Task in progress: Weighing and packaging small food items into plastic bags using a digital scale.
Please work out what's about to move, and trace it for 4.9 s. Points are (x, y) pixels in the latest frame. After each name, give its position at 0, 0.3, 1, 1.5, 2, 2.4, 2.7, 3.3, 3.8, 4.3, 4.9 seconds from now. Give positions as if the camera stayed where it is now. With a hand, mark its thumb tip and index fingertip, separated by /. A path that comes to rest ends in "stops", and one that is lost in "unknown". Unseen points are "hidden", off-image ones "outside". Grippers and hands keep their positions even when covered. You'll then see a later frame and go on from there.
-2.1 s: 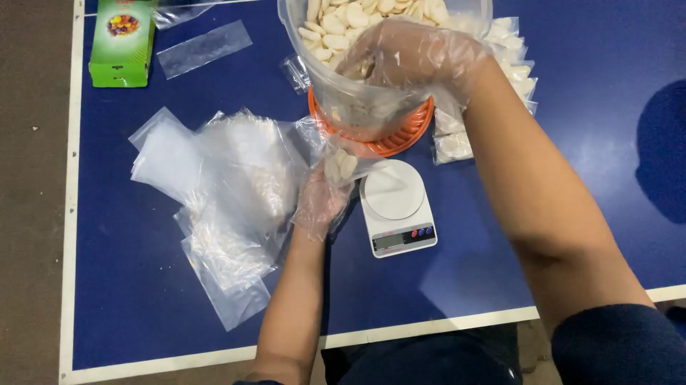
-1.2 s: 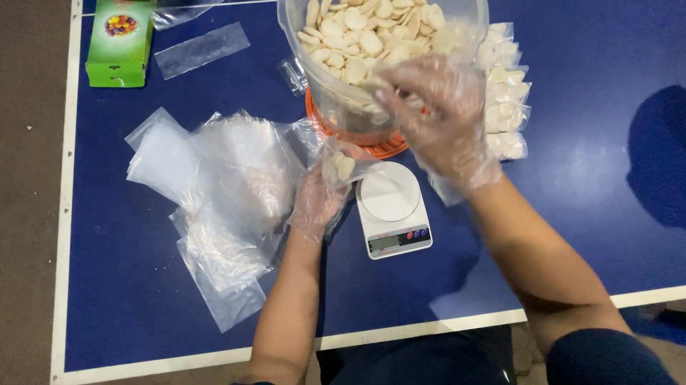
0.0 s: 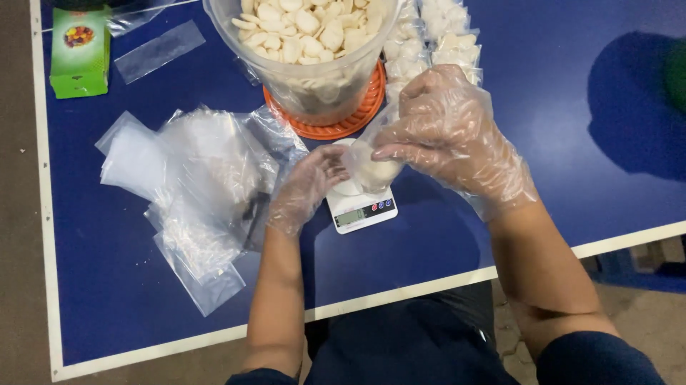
small clear plastic bag of crackers: (374, 166) (401, 159) (399, 127) (434, 133) (423, 134) (417, 135) (422, 137) (429, 148) (403, 150) (414, 138) (395, 150)
left hand: (332, 154)/(343, 151) (409, 179)/(406, 161) (385, 133)/(373, 112) (448, 118)/(443, 103) (422, 115)/(415, 106) (413, 132)/(376, 84) (428, 147)/(423, 130) (414, 147)/(408, 135) (387, 130)/(385, 109) (405, 136)/(402, 116) (391, 143)/(392, 128)
right hand: (372, 156)/(378, 145) (401, 154)/(393, 93) (412, 153)/(425, 126) (417, 156)/(415, 131) (426, 136)/(429, 110) (439, 117)/(444, 116) (449, 129)/(471, 77) (471, 115)/(494, 65) (404, 171)/(408, 139) (397, 169)/(411, 133) (395, 166)/(403, 152)

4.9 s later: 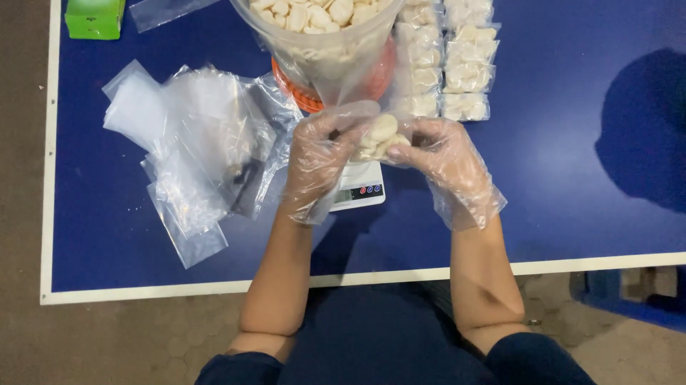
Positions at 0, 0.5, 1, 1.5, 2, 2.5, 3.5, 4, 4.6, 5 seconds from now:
small clear plastic bag of crackers: (379, 134) (349, 143) (347, 152) (345, 150) (345, 150) (352, 143) (382, 125) (396, 136) (394, 200) (391, 209)
left hand: (372, 125)/(375, 110) (340, 135)/(336, 125) (338, 143)/(331, 124) (290, 137)/(294, 124) (312, 142)/(300, 121) (337, 128)/(338, 122) (410, 153)/(402, 122) (400, 163)/(397, 132) (386, 211)/(378, 172) (373, 206)/(399, 189)
right hand: (375, 149)/(386, 137) (355, 140)/(364, 122) (357, 139)/(359, 122) (385, 133)/(386, 116) (383, 135)/(382, 122) (375, 136)/(378, 123) (411, 124)/(416, 123) (462, 87)/(467, 69) (385, 226)/(379, 220) (380, 225)/(358, 210)

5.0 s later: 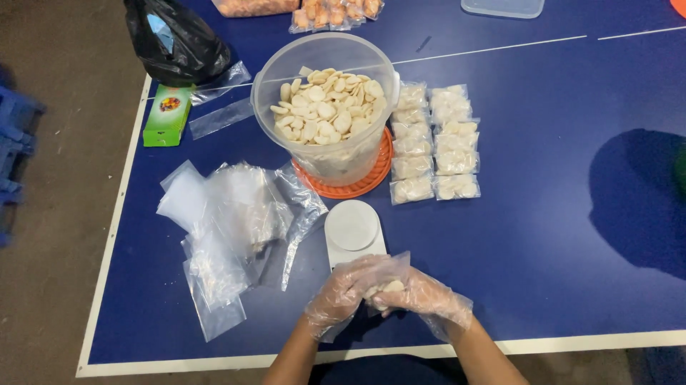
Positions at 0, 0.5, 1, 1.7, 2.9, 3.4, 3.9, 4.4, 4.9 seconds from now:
small clear plastic bag of crackers: (387, 281) (386, 234) (376, 201) (386, 197) (395, 219) (395, 208) (396, 203) (389, 195) (383, 216)
left hand: (369, 279)/(391, 263) (366, 233)/(383, 206) (369, 203)/(373, 183) (365, 191)/(365, 181) (364, 193)/(371, 187) (396, 246)/(398, 197) (387, 211)/(378, 189) (369, 197)/(356, 188) (365, 189)/(358, 179)
right hand: (373, 297)/(357, 282) (352, 252)/(354, 242) (357, 209)/(356, 181) (394, 193)/(395, 172) (387, 240)/(389, 184) (391, 213)/(399, 201) (394, 209)/(401, 166) (387, 208)/(419, 159) (384, 216)/(388, 198)

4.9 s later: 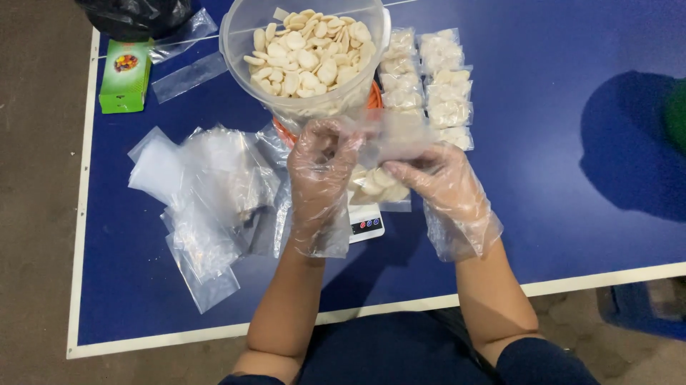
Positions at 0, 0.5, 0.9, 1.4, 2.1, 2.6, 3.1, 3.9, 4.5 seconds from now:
small clear plastic bag of crackers: (381, 171) (383, 159) (388, 160) (388, 160) (361, 159) (363, 166) (375, 172) (393, 164) (383, 177)
left hand: (362, 140)/(354, 129) (376, 161)/(382, 147) (368, 154)/(372, 153) (368, 156)/(370, 148) (376, 163)/(372, 144) (388, 179)/(373, 154) (394, 193)/(391, 172) (371, 166)/(375, 157) (363, 154)/(367, 146)
right hand: (382, 171)/(385, 152) (387, 162)/(394, 145) (400, 153)/(413, 155) (422, 138)/(412, 143) (376, 159)/(382, 155) (398, 152)/(395, 153) (427, 116)/(418, 129) (358, 189)/(360, 159) (356, 199)/(354, 183)

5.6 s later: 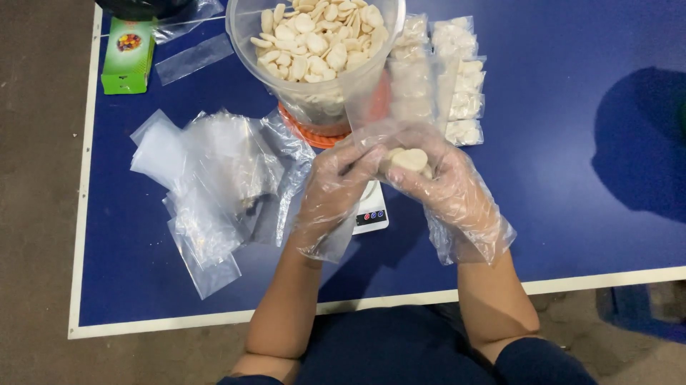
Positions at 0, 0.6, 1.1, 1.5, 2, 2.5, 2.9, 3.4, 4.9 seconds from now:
small clear plastic bag of crackers: (402, 153) (388, 142) (392, 147) (390, 147) (401, 160) (393, 157) (391, 159) (384, 155) (395, 181)
left hand: (387, 152)/(394, 135) (384, 163)/(380, 135) (407, 178)/(390, 133) (396, 169)/(389, 139) (391, 168)/(395, 152) (387, 156)/(394, 144) (377, 150)/(388, 149) (371, 146)/(386, 138) (373, 171)/(380, 150)
right hand: (383, 171)/(390, 142) (392, 169)/(403, 140) (390, 180)/(406, 151) (396, 167)/(408, 146) (406, 154)/(412, 139) (404, 139)/(403, 135) (406, 145)/(409, 144) (406, 149)/(403, 134) (432, 163)/(428, 139)

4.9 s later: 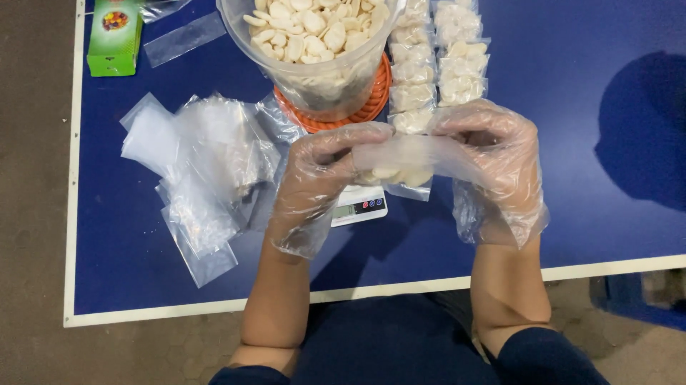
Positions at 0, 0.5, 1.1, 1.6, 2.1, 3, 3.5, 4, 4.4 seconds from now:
small clear plastic bag of crackers: (399, 167) (408, 181) (393, 169) (390, 157) (406, 150) (398, 144) (399, 143) (397, 144) (392, 130)
left hand: (376, 155)/(384, 133) (382, 165)/(385, 148) (365, 151)/(357, 158) (355, 133)/(349, 143) (372, 154)/(368, 150) (393, 145)/(394, 127) (390, 144)/(393, 117) (398, 154)/(400, 135) (392, 152)/(384, 127)
right hand: (438, 148)/(433, 122) (401, 179)/(398, 130) (423, 174)/(423, 161) (399, 178)/(436, 86) (401, 163)/(411, 142) (386, 152)/(403, 136) (393, 147)/(401, 126) (406, 155)/(399, 128) (401, 178)/(396, 125)

